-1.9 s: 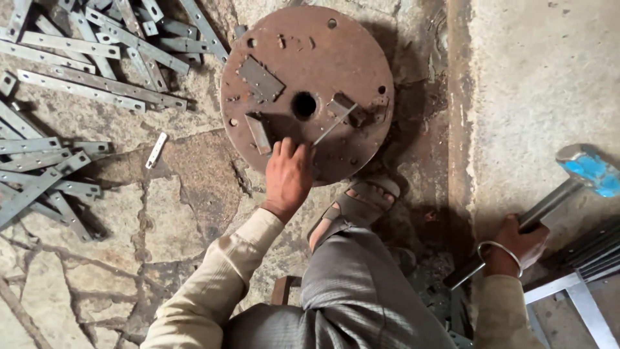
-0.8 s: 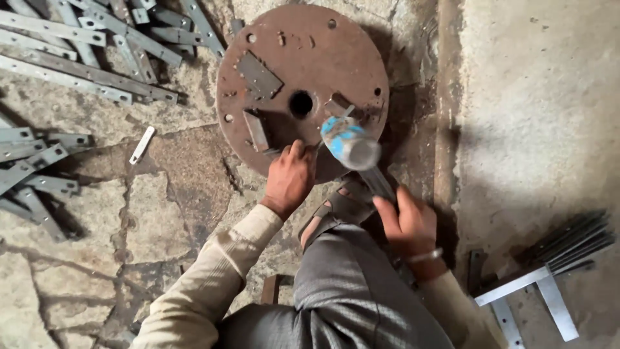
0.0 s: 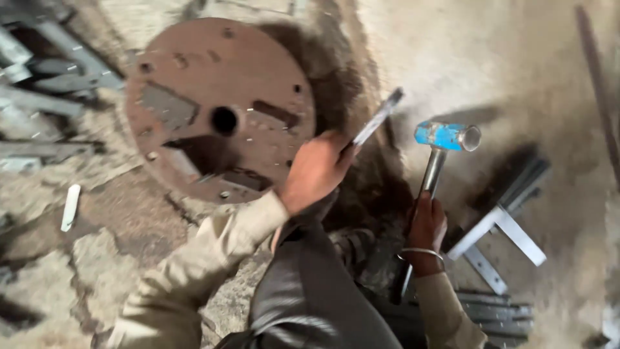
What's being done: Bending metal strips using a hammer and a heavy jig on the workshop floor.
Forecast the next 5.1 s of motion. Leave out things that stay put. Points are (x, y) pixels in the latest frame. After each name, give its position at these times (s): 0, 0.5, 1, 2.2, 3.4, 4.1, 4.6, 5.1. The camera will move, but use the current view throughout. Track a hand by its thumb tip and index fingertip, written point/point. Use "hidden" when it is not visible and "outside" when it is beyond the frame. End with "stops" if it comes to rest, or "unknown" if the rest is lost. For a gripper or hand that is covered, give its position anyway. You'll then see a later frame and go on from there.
blue-headed hammer: (435, 168) (562, 185) (582, 151) (515, 138) stops
short metal strip with holes: (376, 119) (430, 108) (417, 102) (444, 121) (431, 139) (434, 143) (439, 139) (426, 135)
steel try square: (504, 220) (504, 220) (504, 220) (522, 230) (462, 130) (469, 129) (469, 131) (531, 147)
left hand: (352, 149)/(344, 147) (379, 126)/(393, 112) (374, 123)/(376, 116) (442, 112)/(439, 138) (423, 168)/(402, 173) (425, 173)/(405, 177) (426, 165)/(413, 179) (426, 141)/(426, 158)
right hand: (424, 193)/(414, 209) (495, 208)/(476, 212) (509, 174)/(493, 187) (478, 226)/(490, 238) (422, 248)/(427, 220) (422, 248)/(427, 220) (422, 246)/(428, 218) (450, 218)/(465, 209)

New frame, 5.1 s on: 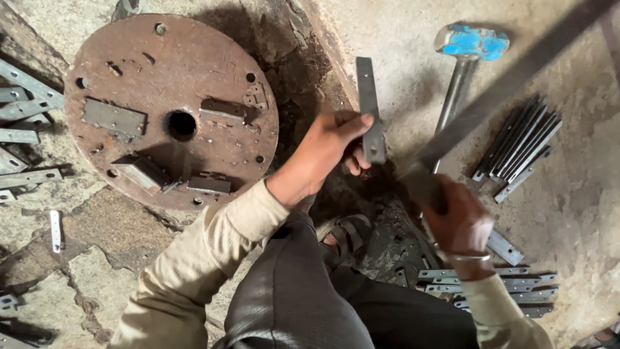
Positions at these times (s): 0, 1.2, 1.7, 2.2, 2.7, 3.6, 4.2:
blue-headed hammer: (454, 97) (454, 97) (454, 97) (454, 97) (454, 97) (454, 97) (456, 120)
short metal strip with holes: (369, 109) (373, 78) (366, 78) (369, 79) (371, 79) (374, 124) (381, 86)
steel try square: (489, 102) (509, 174) stops
left hand: (368, 117)/(375, 134) (362, 61)/(372, 93) (356, 61)/(371, 84) (359, 62)/(370, 89) (370, 75)/(376, 90) (354, 132)/(337, 121) (350, 108)/(341, 105)
right hand: (420, 191)/(435, 179) (466, 180)/(484, 190) (466, 182)/(487, 186) (465, 182)/(485, 185) (467, 182)/(490, 185) (407, 123)/(410, 114) (427, 148)/(429, 159)

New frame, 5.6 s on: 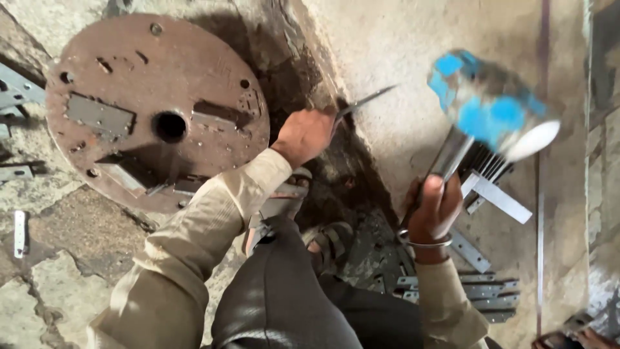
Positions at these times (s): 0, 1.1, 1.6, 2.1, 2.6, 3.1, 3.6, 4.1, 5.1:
blue-headed hammer: (453, 152) (455, 131) (405, 164) stops
short metal strip with holes: (362, 101) (393, 57) (351, 88) (352, 99) (378, 114) (382, 119) stops
steel try square: (484, 188) (484, 188) (485, 178) (487, 126) (423, 108) (417, 105) (423, 94) (423, 94) (417, 107)
left hand: (333, 121)/(325, 121) (380, 87)/(374, 89) (351, 100)/(353, 112) (347, 120)/(350, 135) (367, 154)/(367, 157) (369, 157)/(369, 158) (368, 161)/(361, 165) (367, 161)/(365, 163) (369, 162)/(369, 163)
right hand: (435, 174)/(420, 182) (426, 152)/(441, 161) (440, 185)/(457, 191) (429, 203)/(441, 194) (388, 232)/(397, 201) (386, 231)/(395, 202) stops

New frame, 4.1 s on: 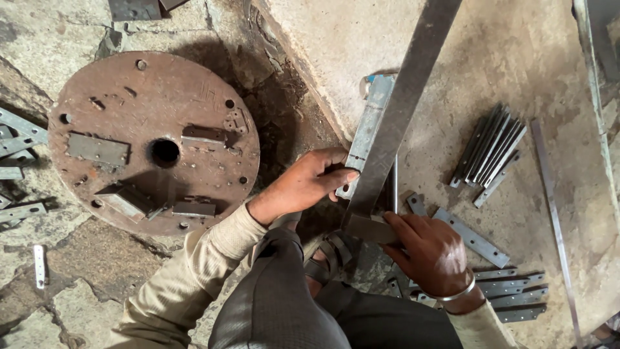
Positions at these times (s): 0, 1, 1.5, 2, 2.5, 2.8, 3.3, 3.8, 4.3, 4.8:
blue-headed hammer: (393, 173) (393, 173) (393, 173) (393, 173) (393, 173) (393, 173) (399, 133) (379, 167) (376, 130) (392, 130)
short metal strip with holes: (366, 136) (366, 137) (367, 136) (339, 117) (341, 127) (342, 145) (339, 100) (350, 94) (331, 106) (339, 101)
steel try square: (401, 105) (400, 117) (399, 117) (480, 164) (474, 165) stops
left hand: (354, 176)/(353, 177) (356, 176)/(357, 177) (356, 176)/(360, 175) (344, 151)/(352, 152) (351, 164)/(359, 163) (324, 149)/(303, 97) (307, 123)/(305, 120) (306, 121)/(309, 111) (310, 126)/(310, 121) (308, 128)/(307, 124)
right hand: (382, 245)/(388, 215) (381, 245)/(386, 215) (381, 245)/(386, 215) (445, 186)/(461, 190) (366, 177)/(372, 166) (380, 157)/(386, 154) (389, 154)/(406, 149) (382, 184)/(379, 196) (392, 158)/(386, 170) (404, 159)/(396, 174)

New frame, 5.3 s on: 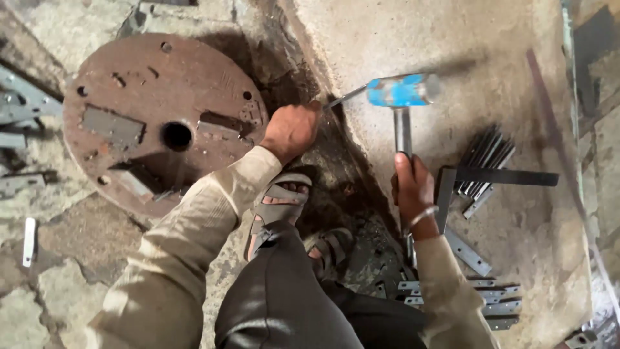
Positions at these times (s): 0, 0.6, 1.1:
blue-headed hammer: (403, 134) (432, 138) (432, 138)
short metal strip with holes: (349, 95) (359, 107) (380, 130)
left hand: (312, 120)/(310, 120) (325, 136)/(336, 105) (332, 165)/(349, 127)
right hand: (400, 159)/(397, 174) (393, 140)/(393, 139) (402, 131)/(392, 137)

